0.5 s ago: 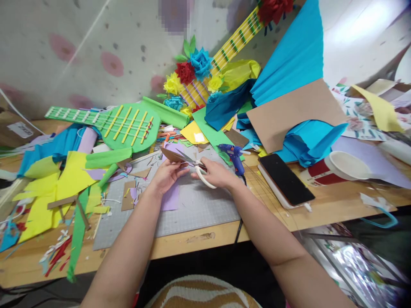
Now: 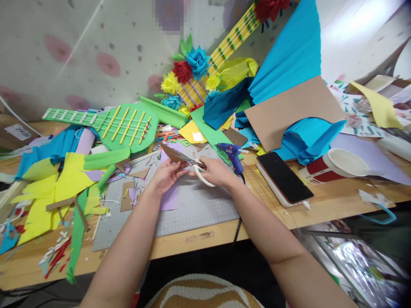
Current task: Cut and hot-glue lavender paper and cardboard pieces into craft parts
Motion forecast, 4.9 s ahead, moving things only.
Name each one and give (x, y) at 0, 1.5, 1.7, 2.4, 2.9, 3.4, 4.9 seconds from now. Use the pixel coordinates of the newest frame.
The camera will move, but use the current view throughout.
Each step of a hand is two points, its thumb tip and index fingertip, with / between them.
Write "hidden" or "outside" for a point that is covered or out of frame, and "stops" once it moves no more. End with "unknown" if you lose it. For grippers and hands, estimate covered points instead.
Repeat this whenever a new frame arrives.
lavender-backed cardboard piece: (172, 153) (171, 153) (171, 152) (179, 153) (188, 153) (190, 155) (186, 153)
left hand: (182, 164)/(182, 157) (183, 160)/(181, 156) (178, 159)/(174, 153) (181, 163)/(177, 147) (181, 158)/(173, 150) (188, 163)/(185, 162) (181, 160)/(181, 161)
right hand: (191, 174)/(199, 169) (189, 175)/(196, 169) (195, 177)/(203, 173) (199, 179)/(206, 174) (199, 175)/(206, 177) (196, 181)/(202, 174) (189, 179)/(198, 173)

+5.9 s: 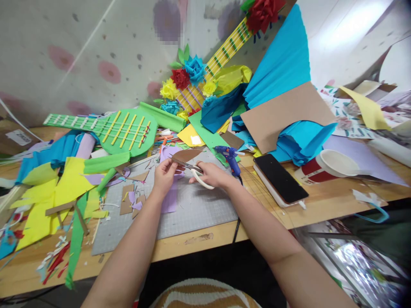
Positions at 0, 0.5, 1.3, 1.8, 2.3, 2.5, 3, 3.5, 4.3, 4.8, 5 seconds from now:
white-handled scissors: (193, 170) (200, 162) (200, 155) (199, 155) (193, 164) (190, 167) (193, 171) (193, 170) (198, 173) stops
lavender-backed cardboard piece: (186, 156) (171, 155) (179, 166) (182, 160) (160, 154) (155, 155) (167, 156) (168, 158) (174, 161) stops
left hand: (180, 161)/(179, 164) (164, 157)/(165, 161) (170, 163)/(166, 168) (190, 167)/(183, 169) (170, 157)/(165, 160) (163, 155)/(159, 158) (179, 160)/(175, 161) (181, 161)/(178, 163) (183, 163)/(182, 166) (184, 163)/(184, 167) (184, 163)/(185, 169)
right hand: (188, 181)/(194, 173) (194, 173)/(200, 169) (191, 169)/(198, 166) (192, 171)/(197, 165) unknown

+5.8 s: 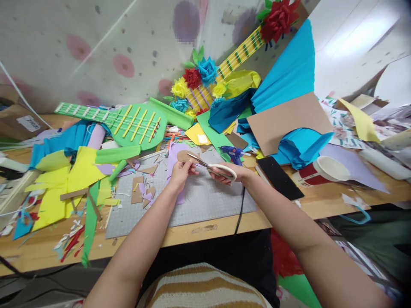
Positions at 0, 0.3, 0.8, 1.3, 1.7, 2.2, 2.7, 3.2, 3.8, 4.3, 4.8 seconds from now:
lavender-backed cardboard piece: (185, 157) (187, 157) (192, 159) (192, 159) (192, 159) (193, 160) (194, 161) (196, 162) stops
left hand: (196, 158)/(194, 165) (196, 160)/(195, 165) (200, 163)/(199, 168) (200, 164)/(200, 168) (195, 156)/(195, 161) (199, 158)/(195, 163) (198, 158)/(196, 163) (199, 159)/(198, 164) (200, 160)/(197, 162) (201, 160)/(198, 163) (203, 162)/(198, 165)

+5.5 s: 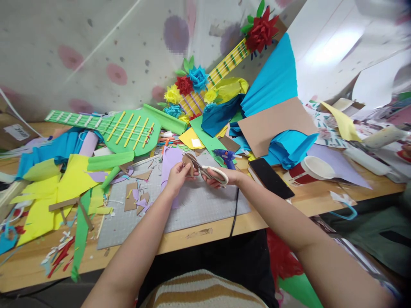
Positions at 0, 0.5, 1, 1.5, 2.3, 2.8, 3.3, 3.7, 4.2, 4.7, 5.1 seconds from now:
lavender-backed cardboard piece: (189, 163) (191, 165) (192, 165) (192, 169) (172, 151) (173, 150) (190, 155) (189, 156) (189, 158) stops
left hand: (193, 163)/(191, 166) (197, 166)/(193, 169) (197, 166)/(193, 170) (190, 163)/(186, 166) (170, 156)/(166, 159) (173, 156)/(169, 159) (185, 162)/(179, 163) (185, 163)/(179, 165) stops
right hand: (206, 169)/(206, 179) (207, 168)/(207, 179) (208, 167)/(209, 178) (207, 170)/(210, 180) (202, 175)/(208, 176) (196, 180)/(202, 178) (198, 170)/(199, 180) (196, 176)/(202, 176) (198, 176)/(202, 179) stops

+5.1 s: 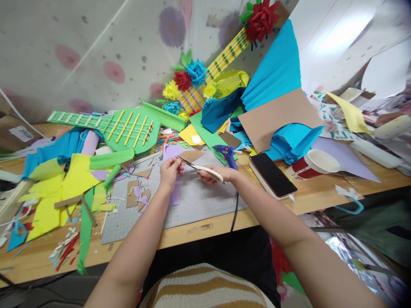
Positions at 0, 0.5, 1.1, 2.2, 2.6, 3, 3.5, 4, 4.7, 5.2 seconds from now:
white-handled scissors: (198, 169) (196, 169) (196, 169) (211, 151) (210, 147) (206, 151) (205, 144) (207, 142) (208, 140) (201, 152)
lavender-backed cardboard piece: (189, 157) (188, 156) (189, 155) (182, 149) (193, 155) (191, 150) (184, 149) (177, 143) (185, 160) (183, 165)
small lavender-backed cardboard piece: hidden hidden hidden hidden hidden hidden (193, 155) (196, 158) (200, 163) (201, 173)
left hand: (183, 158)/(181, 164) (180, 158)/(180, 163) (180, 159)/(180, 163) (175, 154)/(174, 159) (188, 159)/(186, 163) (187, 157)/(185, 162) (183, 156)/(181, 161) (177, 152)/(179, 156) (180, 161)/(179, 160) (176, 156)/(174, 153)
right hand: (199, 173)/(202, 176) (196, 174)/(200, 176) (195, 175)/(200, 176) (201, 161)/(205, 162) (193, 156)/(196, 154) (192, 156)/(197, 155) (188, 151)/(196, 148) unknown

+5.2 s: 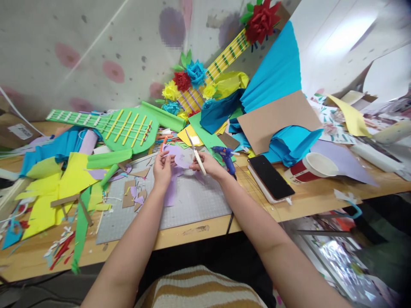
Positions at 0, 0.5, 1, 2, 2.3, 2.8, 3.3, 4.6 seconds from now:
white-handled scissors: (196, 155) (198, 156) (198, 159) (201, 165) stops
blue hot glue gun: (226, 155) (226, 155) (226, 155) (225, 154) (230, 146) (204, 158) stops
left hand: (174, 157)/(172, 154) (180, 159)/(178, 159) (177, 159)/(173, 156) (181, 163)/(178, 160) (180, 163)/(177, 161) (178, 163)/(173, 158) stops
right hand: (188, 171)/(194, 162) (189, 170)/(196, 161) (199, 167)/(201, 165) (219, 160)/(226, 157) (220, 150)/(221, 153) (199, 165)/(198, 162) stops

